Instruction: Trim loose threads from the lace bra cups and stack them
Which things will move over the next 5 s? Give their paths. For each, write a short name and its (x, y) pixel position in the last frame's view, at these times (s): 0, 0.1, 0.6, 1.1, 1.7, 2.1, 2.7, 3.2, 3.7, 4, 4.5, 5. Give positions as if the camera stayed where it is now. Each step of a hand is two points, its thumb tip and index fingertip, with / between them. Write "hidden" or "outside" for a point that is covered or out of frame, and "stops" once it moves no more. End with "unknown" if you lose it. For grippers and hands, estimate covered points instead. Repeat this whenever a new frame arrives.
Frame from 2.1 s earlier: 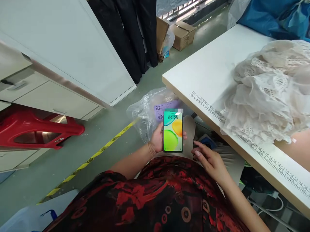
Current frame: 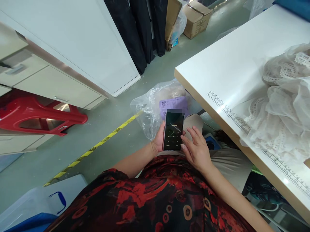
smartphone: (173, 131) (174, 131) (175, 132) (178, 133) (181, 136) (185, 134) (181, 130) (181, 129) stops
left hand: (164, 122)/(183, 129) (164, 122)/(183, 128) (165, 123)/(184, 128) (168, 123)/(184, 127) (170, 125)/(192, 137) (172, 128)/(192, 143) (169, 128)/(189, 138) (169, 127)/(189, 137) (169, 127)/(189, 138) (169, 127)/(189, 137) (169, 129)/(186, 133) (167, 128)/(187, 134)
right hand: (183, 144)/(182, 137) (185, 145)/(183, 138) (183, 147)/(181, 141) (174, 151)/(172, 142) (198, 120)/(191, 123) (201, 117)/(197, 122) (193, 130)/(188, 130) (190, 136)/(186, 134) (189, 138)/(188, 140) (197, 134)/(193, 135) (186, 134)/(186, 125) (192, 134)/(191, 125)

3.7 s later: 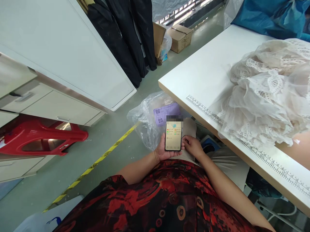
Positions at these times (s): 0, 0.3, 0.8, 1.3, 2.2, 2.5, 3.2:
smartphone: (174, 133) (174, 134) (174, 134) (172, 133) (163, 139) (162, 140) (167, 138)
left hand: (163, 132)/(181, 141) (163, 133)/(182, 140) (163, 134)/(179, 136) (161, 133)/(179, 137) (152, 141)/(173, 146) (151, 142)/(172, 146) (155, 139)/(176, 143)
right hand: (183, 141)/(183, 143) (187, 135)/(186, 137) (176, 137)/(175, 128) (181, 135)/(180, 127) (180, 143)/(180, 135) (180, 143)/(180, 135) (185, 148)/(183, 141)

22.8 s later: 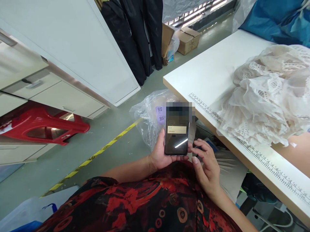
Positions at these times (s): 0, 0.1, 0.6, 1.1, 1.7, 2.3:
smartphone: (177, 130) (178, 131) (182, 135) (183, 136) (185, 139) (202, 148)
left hand: (161, 130)/(187, 137) (162, 131)/(188, 140) (166, 132)/(194, 144) (167, 134)/(194, 144) (170, 135)/(197, 149) (185, 141)/(212, 155)
right hand: (194, 159)/(191, 150) (195, 155)/(195, 144) (196, 155)/(198, 141) (196, 157)/(198, 143) (196, 161)/(202, 143) (211, 168)/(221, 149)

